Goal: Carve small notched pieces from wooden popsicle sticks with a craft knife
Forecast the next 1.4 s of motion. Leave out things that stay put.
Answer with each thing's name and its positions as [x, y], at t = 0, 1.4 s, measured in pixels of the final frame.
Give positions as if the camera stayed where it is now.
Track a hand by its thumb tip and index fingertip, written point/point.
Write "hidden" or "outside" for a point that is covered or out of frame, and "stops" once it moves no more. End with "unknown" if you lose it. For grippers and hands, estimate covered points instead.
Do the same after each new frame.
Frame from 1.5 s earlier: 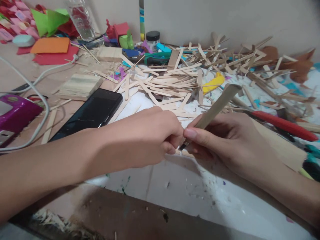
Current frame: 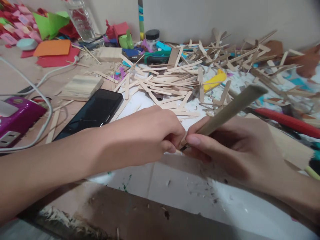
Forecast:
right hand: [178, 144]/[187, 149] [181, 136]/[194, 149]

